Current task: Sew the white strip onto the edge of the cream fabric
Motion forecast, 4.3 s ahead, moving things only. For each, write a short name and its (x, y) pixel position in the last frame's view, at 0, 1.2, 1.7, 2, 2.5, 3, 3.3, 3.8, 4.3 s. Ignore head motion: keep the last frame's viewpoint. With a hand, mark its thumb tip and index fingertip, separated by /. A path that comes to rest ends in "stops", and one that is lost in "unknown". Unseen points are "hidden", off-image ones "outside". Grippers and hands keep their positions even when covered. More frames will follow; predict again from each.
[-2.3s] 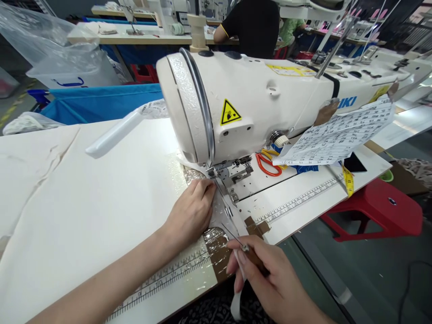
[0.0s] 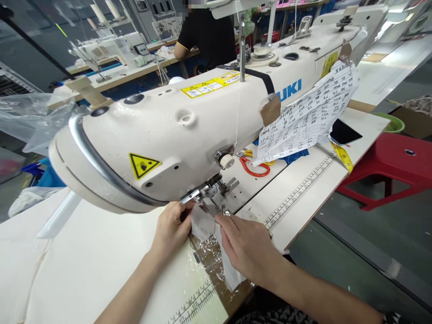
wooden-handled awl: (225, 215) hidden (276, 289) (264, 281) (259, 266) (243, 251) (237, 244) (228, 236) (219, 243)
cream fabric piece: (211, 227) (239, 259) (246, 271) (241, 283) (240, 278) (231, 274) (227, 269) (221, 263) (211, 261)
left hand: (192, 208)/(194, 210) (197, 235)/(210, 212) (197, 230)/(206, 209) (194, 231)/(205, 210) (194, 221)/(203, 210) (190, 222)/(201, 208) (191, 223)/(202, 210) (194, 226)/(203, 214) (195, 223)/(202, 207)

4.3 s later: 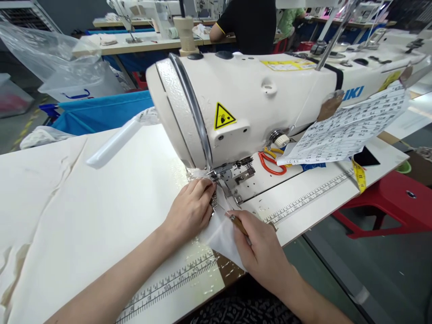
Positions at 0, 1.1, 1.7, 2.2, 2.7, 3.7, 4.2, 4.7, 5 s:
wooden-handled awl: (234, 220) (237, 199) (235, 198) (236, 197) (236, 197) (235, 196) (262, 260) (262, 265) (262, 259)
cream fabric piece: (222, 234) (217, 214) (215, 212) (216, 213) (215, 213) (216, 215) (235, 243) stops
left hand: (209, 198)/(218, 186) (214, 181)/(211, 187) (214, 181)/(210, 186) (214, 183)/(212, 186) (214, 183)/(210, 186) (208, 186)/(215, 187) (215, 200)/(222, 193) (217, 210)/(225, 194) (218, 209)/(224, 190)
right hand: (238, 227)/(225, 217) (239, 209)/(232, 203) (235, 206)/(229, 202) (234, 205)/(228, 200) (235, 206)/(228, 201) (235, 205)/(228, 199) (269, 266)/(255, 257) (272, 269)/(253, 256) (271, 262)/(252, 249)

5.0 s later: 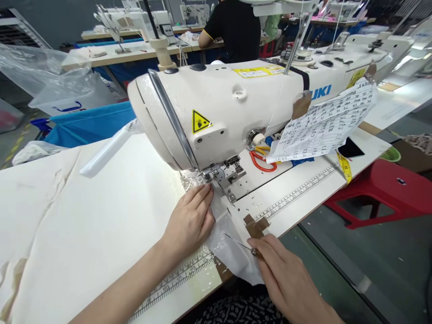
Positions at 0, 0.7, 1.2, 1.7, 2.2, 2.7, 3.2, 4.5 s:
wooden-handled awl: (255, 252) (247, 238) (239, 228) (228, 217) (228, 220) (246, 218) (255, 214) (220, 207)
cream fabric piece: (229, 241) (231, 235) (226, 225) (215, 218) (216, 212) (201, 189) (197, 185) (186, 175)
left hand: (212, 209)/(217, 190) (216, 215)/(217, 193) (215, 213)/(216, 192) (202, 199)/(208, 185) (217, 211)/(218, 194) (216, 213)/(217, 196) (218, 216)/(219, 196) (206, 204)/(211, 189)
right hand: (264, 255)/(246, 244) (257, 241)/(240, 233) (247, 230)/(233, 224) (235, 223)/(223, 215) (236, 226)/(224, 219) (251, 222)/(240, 217) (256, 218)/(246, 214) (218, 219)/(211, 210)

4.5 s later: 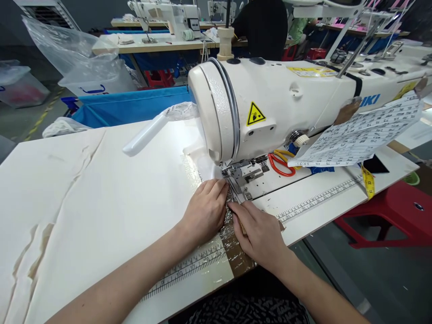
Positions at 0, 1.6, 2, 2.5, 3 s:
wooden-handled awl: (238, 203) (256, 270) (247, 284) (246, 278) (244, 267)
cream fabric piece: (206, 167) (203, 156) stops
cream fabric piece: hidden hidden hidden (6, 282) outside
left hand: (225, 198)/(229, 185) (215, 246)/(221, 221) outside/(73, 320) outside outside/(24, 286)
right hand: (237, 215)/(229, 205) (258, 271)/(244, 263) (247, 285)/(237, 282) unknown

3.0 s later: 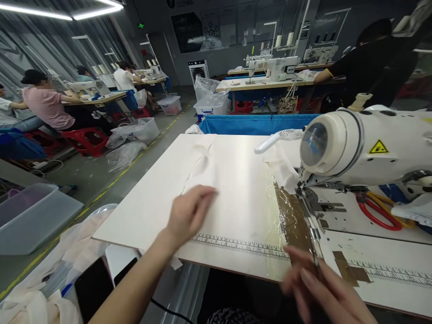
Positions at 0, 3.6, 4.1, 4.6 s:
wooden-handled awl: (319, 270) hidden hidden outside
cream fabric piece: (201, 180) (318, 252) (325, 247) (327, 243)
left hand: (208, 195)/(214, 192) (306, 221)/(307, 208) stops

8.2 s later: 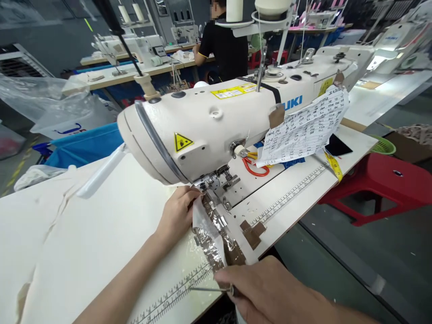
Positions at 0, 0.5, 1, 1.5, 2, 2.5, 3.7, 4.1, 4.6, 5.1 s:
wooden-handled awl: (231, 290) (231, 219) (227, 206) (227, 205) (226, 204) (226, 204) (280, 291) (275, 278) (263, 269) (246, 249)
cream fabric piece: (206, 229) (210, 212) (206, 210) (206, 210) (205, 211) (207, 212) (242, 254) (246, 265) (239, 272) (228, 277)
left hand: (200, 196)/(202, 198) (200, 198)/(201, 199) (198, 199)/(201, 197) (200, 199)/(202, 195) (202, 197)/(202, 195) (198, 197)/(200, 196) (202, 218)/(212, 202) (201, 218)/(211, 200) (201, 218)/(210, 200) (199, 210)/(209, 199)
right hand: (232, 290)/(215, 282) (233, 225)/(225, 216) (222, 216)/(215, 210) (221, 216)/(217, 209) (221, 215)/(216, 207) (221, 216)/(216, 207) (282, 289)/(264, 289) (269, 276)/(258, 276) (255, 276)/(247, 279) (241, 263)/(234, 261)

